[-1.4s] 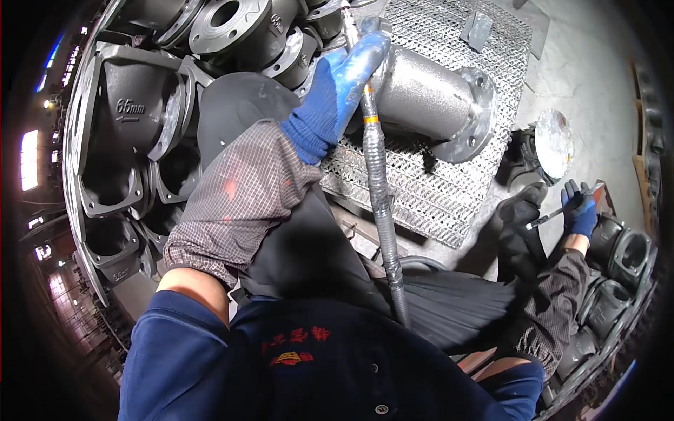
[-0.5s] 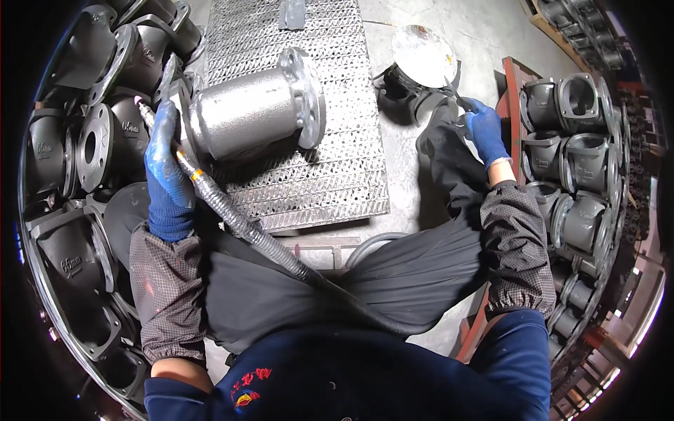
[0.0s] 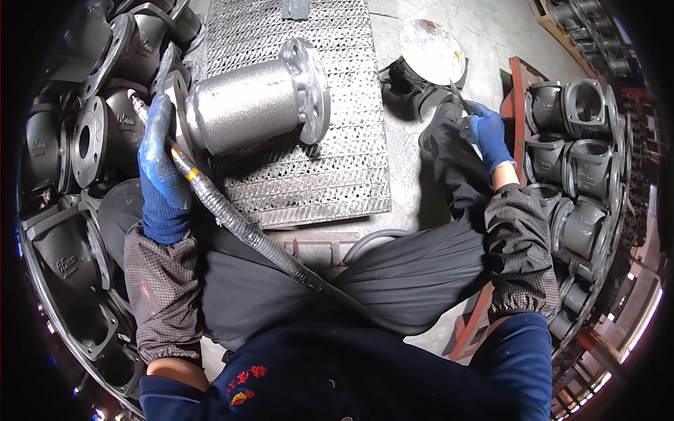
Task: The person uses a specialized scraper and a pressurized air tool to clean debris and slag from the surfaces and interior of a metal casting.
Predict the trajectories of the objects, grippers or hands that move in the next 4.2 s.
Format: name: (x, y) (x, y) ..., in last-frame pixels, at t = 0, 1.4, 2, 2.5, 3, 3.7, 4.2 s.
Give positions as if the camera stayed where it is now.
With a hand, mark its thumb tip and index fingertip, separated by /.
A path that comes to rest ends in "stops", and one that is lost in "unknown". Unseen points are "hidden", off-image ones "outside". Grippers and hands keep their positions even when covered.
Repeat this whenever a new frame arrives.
thin flat metal scraper: (459, 100) (436, 89) (432, 92) (432, 91) (443, 92) (466, 70) (465, 70)
left hand: (179, 139)/(160, 99) (175, 135)/(161, 99) (179, 141)/(161, 99) (171, 135)/(160, 100) (179, 134)/(163, 99) (167, 140)/(157, 104) (156, 143)/(156, 108)
right hand: (474, 116)/(466, 100) (446, 105)/(439, 86) (443, 112)/(433, 94) (444, 115)/(435, 94) (457, 111)/(447, 88) (481, 89)/(473, 75) (481, 90)/(474, 76)

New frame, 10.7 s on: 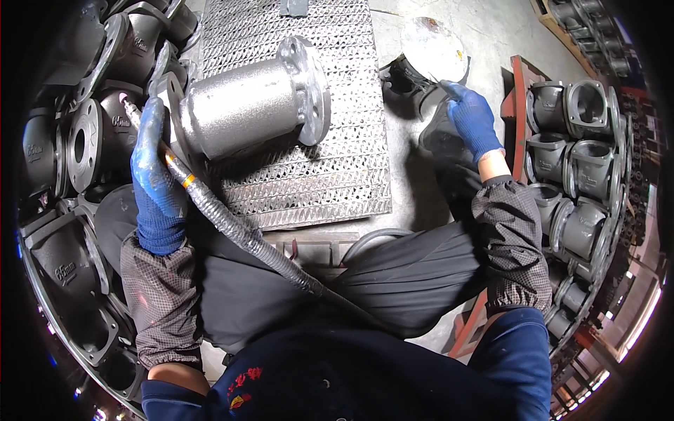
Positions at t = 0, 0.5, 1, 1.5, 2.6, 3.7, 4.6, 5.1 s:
flanged metal valve casting: (245, 105) (244, 107) (243, 107) hidden (244, 108) (237, 111) (235, 116) (236, 122)
pneumatic grinder with hose: (179, 171) (180, 172) (180, 171) hidden (180, 169) (181, 167) (205, 147) (209, 144)
thin flat metal scraper: (438, 83) (435, 84) (442, 77) (439, 79) (435, 82) (435, 83) (444, 119) (427, 57)
right hand: (455, 100)/(442, 82) (450, 106)/(438, 86) (461, 98)/(447, 76) (457, 101)/(444, 80) (444, 106)/(435, 84) (448, 102)/(436, 81) (270, 109)/(242, 102) (261, 89)/(234, 83)

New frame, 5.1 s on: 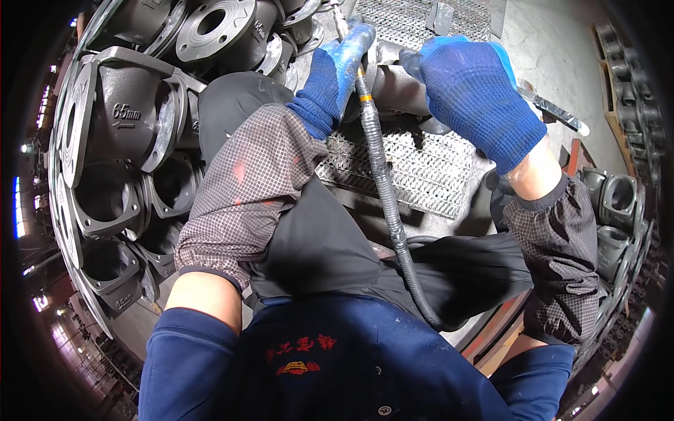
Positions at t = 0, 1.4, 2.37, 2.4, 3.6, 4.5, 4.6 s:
flanged metal valve casting: (396, 84) (394, 70) (423, 69) (424, 69) (408, 83) (377, 82) (376, 81)
pneumatic grinder with hose: (362, 87) (358, 87) (355, 88) (355, 88) (512, 109) (439, 126) (437, 126)
thin flat metal scraper: (548, 108) hidden hidden hidden (544, 93) (462, 86) (460, 83)
left hand: (364, 33)/(372, 33) (358, 31)/(367, 29) (356, 27)/(370, 32) (358, 28)/(373, 34) (352, 64)/(360, 37) (309, 50)/(322, 51) (313, 52)/(324, 46)
right hand: (441, 72)/(420, 57) (392, 62)/(429, 36) (387, 52)/(384, 24) (379, 58)/(377, 29) (515, 95)/(502, 83) (440, 87)/(435, 87) (439, 86)/(435, 86)

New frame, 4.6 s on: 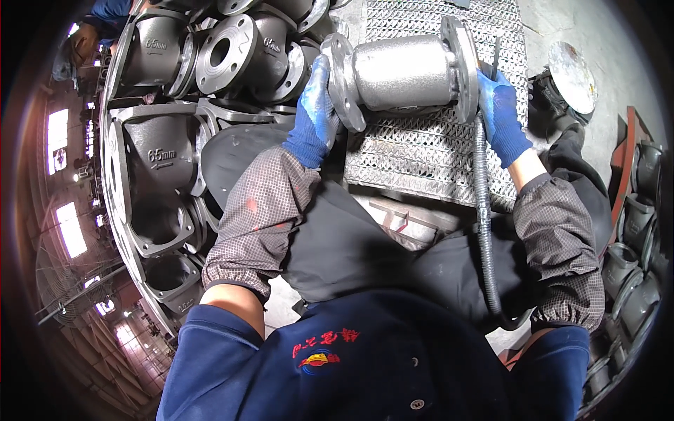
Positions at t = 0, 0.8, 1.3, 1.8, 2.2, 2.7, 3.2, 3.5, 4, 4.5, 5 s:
flanged metal valve casting: (401, 74) (407, 101) (410, 90) (402, 90) (402, 90) (403, 91) (410, 90) (411, 88) (418, 82) (416, 80) (448, 61)
pneumatic grinder with hose: (479, 111) (499, 94) (509, 85) (476, 148) (471, 144) (480, 147) (476, 132) (439, 148) (394, 138) (543, 78) (529, 78)
thin flat metal scraper: (495, 59) (514, 40) (530, 48) (520, 162) (510, 165) (529, 150) (521, 142) (501, 158) (432, 129) (589, 89) (556, 77)
left hand: (321, 60)/(337, 48) (322, 49)/(340, 39) (343, 66)/(354, 53) (336, 61)/(347, 49) (334, 62)/(347, 50) (335, 64)/(348, 50) (341, 50)/(348, 30) (339, 32)/(346, 22) (343, 28)/(347, 18) (347, 21)/(357, 8) (403, 16)/outside
right hand: (472, 66)/(470, 66) (493, 56)/(476, 58) (501, 59)/(495, 62) (481, 175)/(476, 147) (474, 171)/(470, 142) (484, 167)/(468, 153) (476, 157)/(470, 132) (448, 180)/(444, 141) (403, 158)/(398, 135) (546, 97)/(537, 73) (530, 80)/(527, 73)

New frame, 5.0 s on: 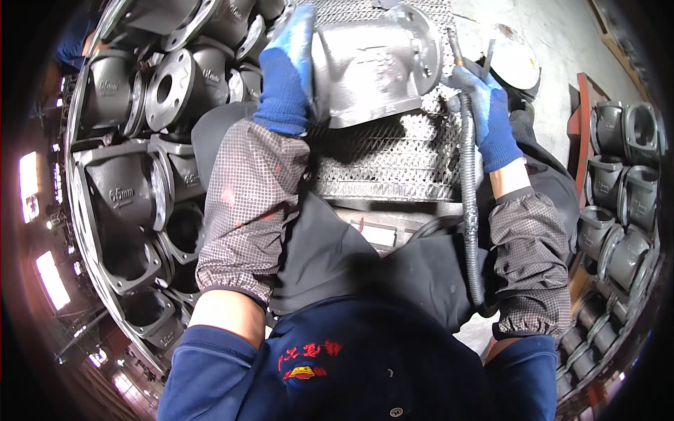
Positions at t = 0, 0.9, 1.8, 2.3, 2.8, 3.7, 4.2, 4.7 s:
flanged metal valve casting: (369, 65) (347, 69) (398, 71) (393, 69) (393, 70) (439, 100) (424, 124) (344, 124)
pneumatic grinder with hose: (460, 65) (423, 98) (475, 77) (473, 70) (507, 73) (503, 82) (500, 81) (420, 66)
thin flat metal scraper: (489, 58) (446, 104) (477, 43) (473, 33) (556, 73) (538, 78) (541, 80) (450, 51)
left hand: (320, 31)/(320, 3) (272, 28)/(282, 27) (367, 15)/(349, 0) (370, 17)/(341, 1) (369, 12)/(327, 2) (464, 173)/(499, 140) (348, 73)/(365, 63) (277, 100)/(266, 72)
right hand: (460, 67)/(459, 61) (422, 115)/(421, 98) (496, 73)/(490, 72) (500, 71)/(486, 63) (542, 97)/(512, 82) (505, 86)/(489, 76) (500, 90)/(490, 76) (413, 69)/(415, 72)

